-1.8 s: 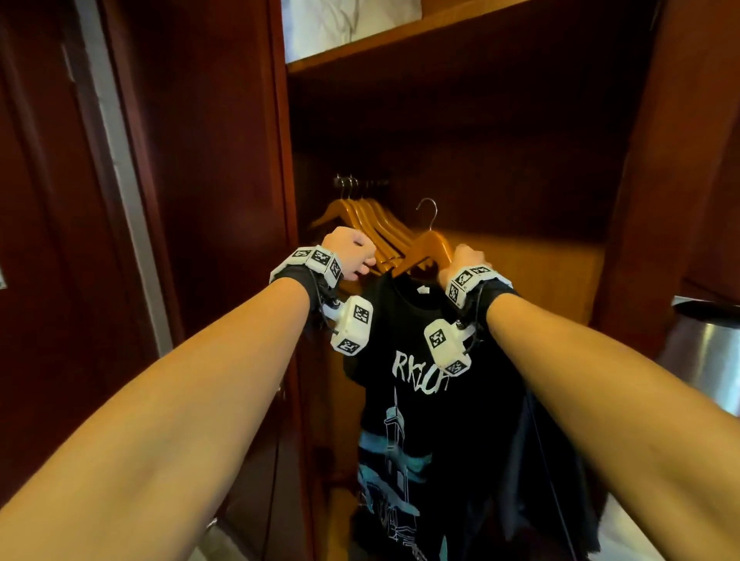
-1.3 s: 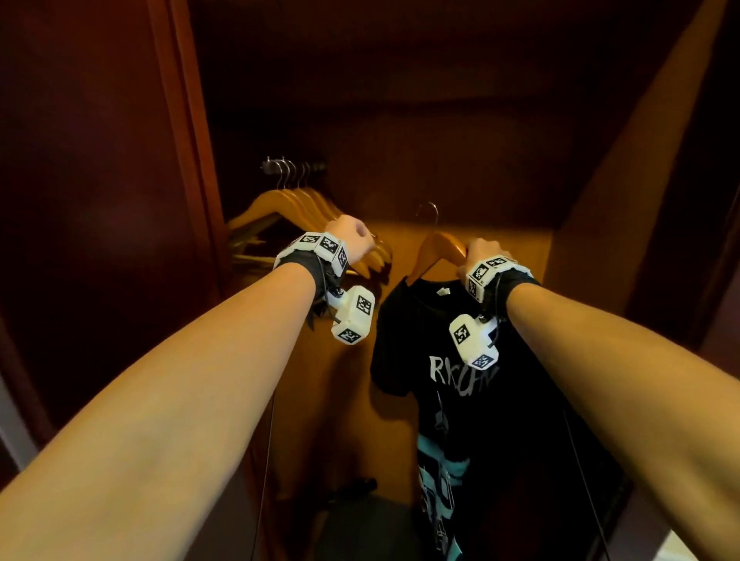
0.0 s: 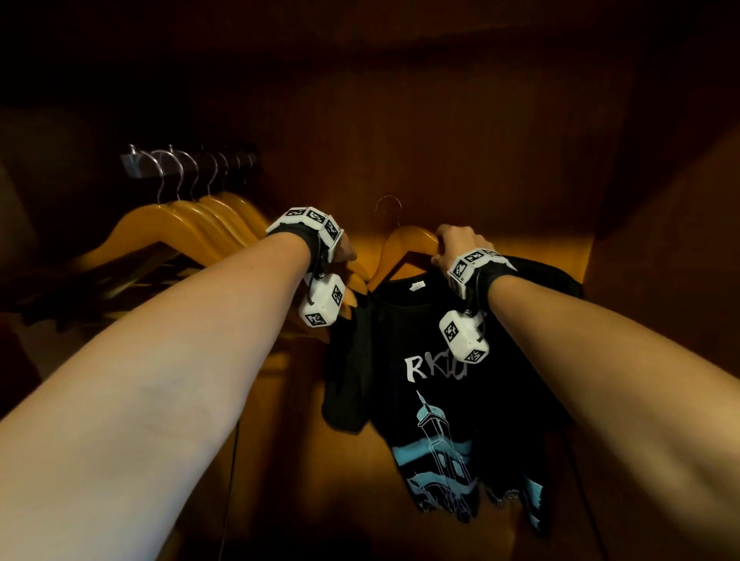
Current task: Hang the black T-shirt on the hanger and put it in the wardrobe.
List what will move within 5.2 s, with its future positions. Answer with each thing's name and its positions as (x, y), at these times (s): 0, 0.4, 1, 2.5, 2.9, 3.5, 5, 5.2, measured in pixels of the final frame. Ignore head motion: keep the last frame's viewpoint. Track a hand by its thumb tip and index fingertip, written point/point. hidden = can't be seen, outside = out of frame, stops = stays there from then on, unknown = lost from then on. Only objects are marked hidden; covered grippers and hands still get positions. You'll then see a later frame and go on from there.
black printed T-shirt: (445, 387) (443, 392) (457, 386) hidden (322, 378) (262, 409) stops
wooden hanger: hidden hidden hidden hidden hidden (278, 233) (368, 147) (381, 139)

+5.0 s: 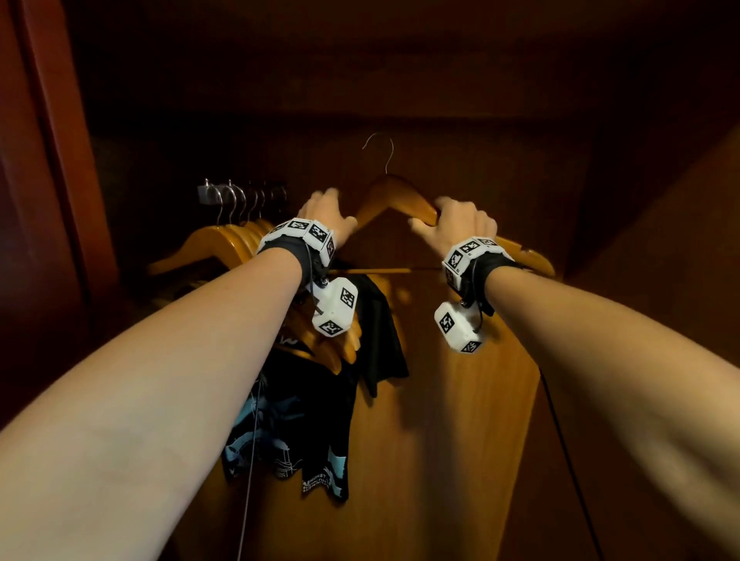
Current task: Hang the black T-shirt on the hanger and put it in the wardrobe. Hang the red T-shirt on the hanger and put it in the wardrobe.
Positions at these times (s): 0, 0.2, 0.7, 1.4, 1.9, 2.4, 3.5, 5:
wooden hanger: (390, 193) (405, 189) (501, 281) hidden hidden hidden hidden hidden
left hand: (351, 220)/(335, 197) (373, 223)/(359, 185) (464, 321)/(459, 303) unknown
right hand: (412, 218)/(433, 220) (430, 222)/(453, 227) (539, 347)/(561, 316) unknown

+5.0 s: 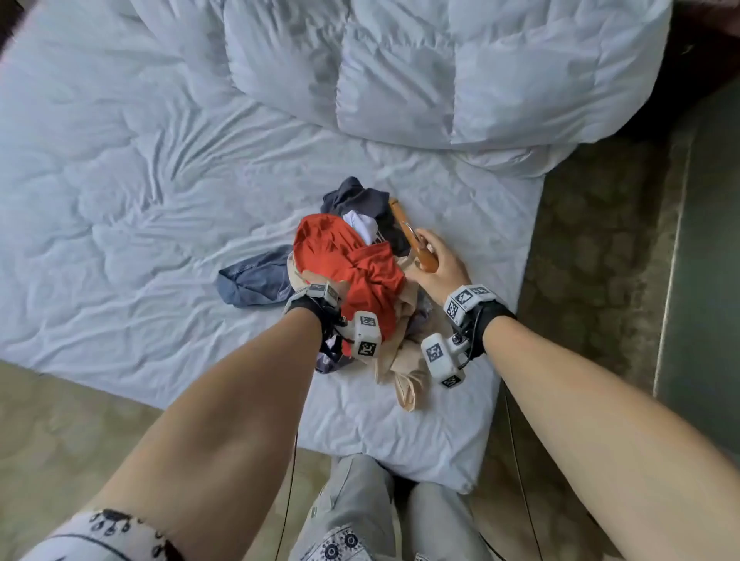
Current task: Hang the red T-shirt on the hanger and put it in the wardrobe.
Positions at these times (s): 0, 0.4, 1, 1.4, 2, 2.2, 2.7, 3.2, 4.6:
wooden hanger: (421, 251) (406, 260) (427, 221) (588, 66) hidden hidden hidden hidden hidden
red T-shirt: (350, 266) (347, 271) (378, 231) (451, 209) outside (670, 343) (712, 64) (492, 197) (524, 167)
left hand: (347, 278)/(333, 269) (335, 286)/(324, 289) (369, 223)/(379, 221) (477, 242)/(468, 195) unknown
right hand: (407, 274)/(412, 234) (399, 281)/(403, 270) (404, 246)/(414, 235) (538, 132)/(547, 103) unknown

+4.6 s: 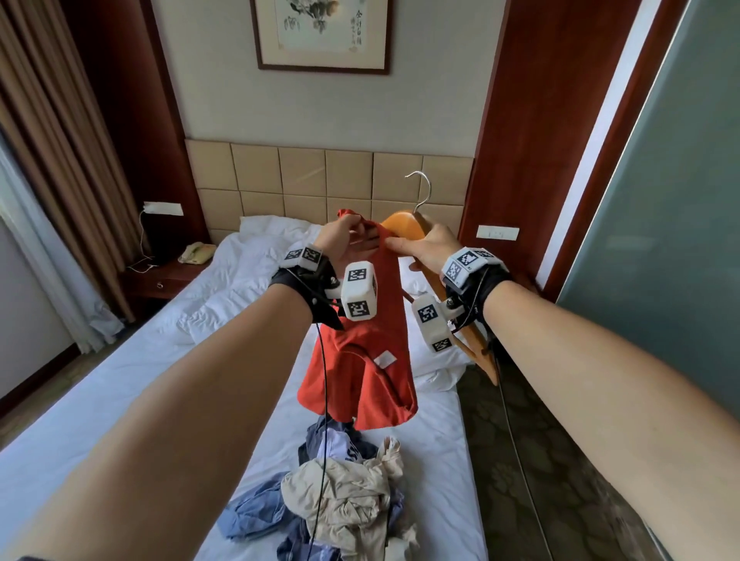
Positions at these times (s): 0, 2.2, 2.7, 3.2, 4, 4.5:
wooden hanger: (407, 228) (433, 228) (447, 238) (433, 231) (386, 245) (397, 240)
red T-shirt: (364, 341) (372, 358) (374, 343) (322, 390) (293, 376) (350, 388)
right hand: (386, 241)/(401, 225) (427, 244)/(442, 229) (442, 255)/(460, 237) (427, 212)/(430, 248) (377, 225)/(386, 248) (383, 257)/(386, 256)

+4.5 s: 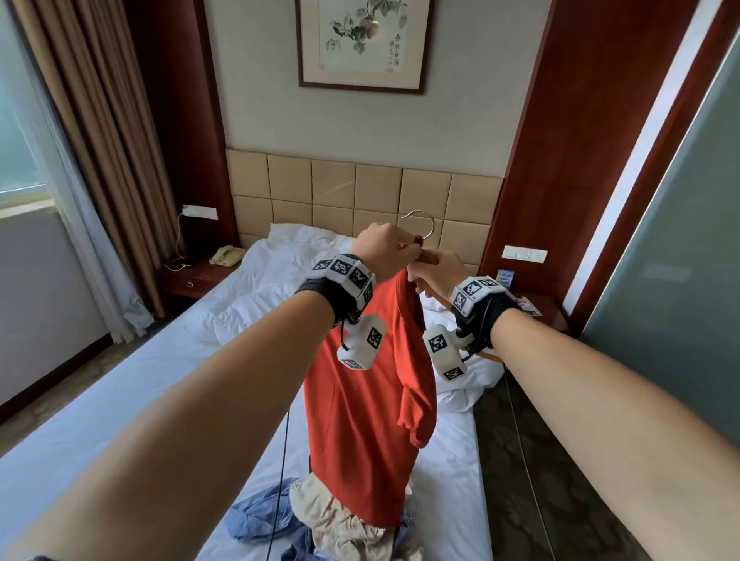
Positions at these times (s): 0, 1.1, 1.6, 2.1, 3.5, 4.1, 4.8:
wooden hanger: (423, 257) (402, 278) (392, 249) (388, 250) (387, 254) (395, 256) (404, 251)
red T-shirt: (368, 399) (341, 388) (354, 369) (358, 370) (366, 372) (365, 371) (370, 388)
left hand: (418, 245)/(403, 259) (427, 269)/(392, 278) (414, 248)/(394, 249) (410, 248)/(387, 256) (403, 242)/(385, 250) (405, 250)/(380, 257) (419, 240)/(390, 252)
right hand: (408, 273)/(411, 272) (409, 279)/(417, 274) (451, 298)/(459, 297) (471, 318)/(472, 324) (485, 316)/(474, 311) (470, 328)/(475, 327) (415, 280)/(409, 274)

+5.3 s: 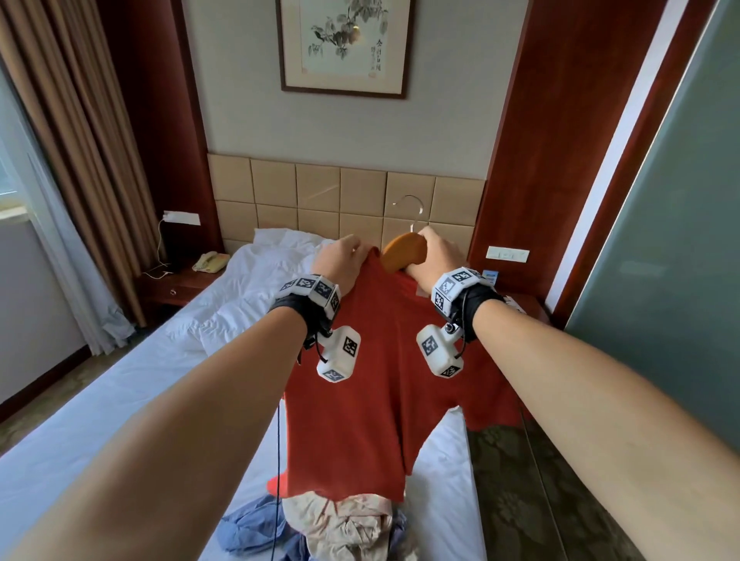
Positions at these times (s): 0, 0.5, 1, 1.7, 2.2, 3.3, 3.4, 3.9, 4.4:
wooden hanger: (405, 249) (437, 241) (448, 243) (460, 247) (455, 247) (464, 244) (464, 244) (463, 249) (442, 246)
left hand: (368, 242)/(359, 259) (334, 265)/(328, 269) (321, 275)/(324, 275) (319, 308)/(318, 294) (302, 278)/(319, 278) (314, 276)/(326, 264) (309, 287)/(320, 274) (318, 285)/(334, 273) (347, 276)/(358, 266)
right hand: (407, 262)/(415, 247) (441, 254)/(447, 237) (461, 259)/(460, 232) (467, 267)/(467, 237) (463, 262)/(466, 235) (470, 264)/(473, 237) (468, 264)/(472, 236) (471, 267)/(474, 239) (452, 260)/(447, 238)

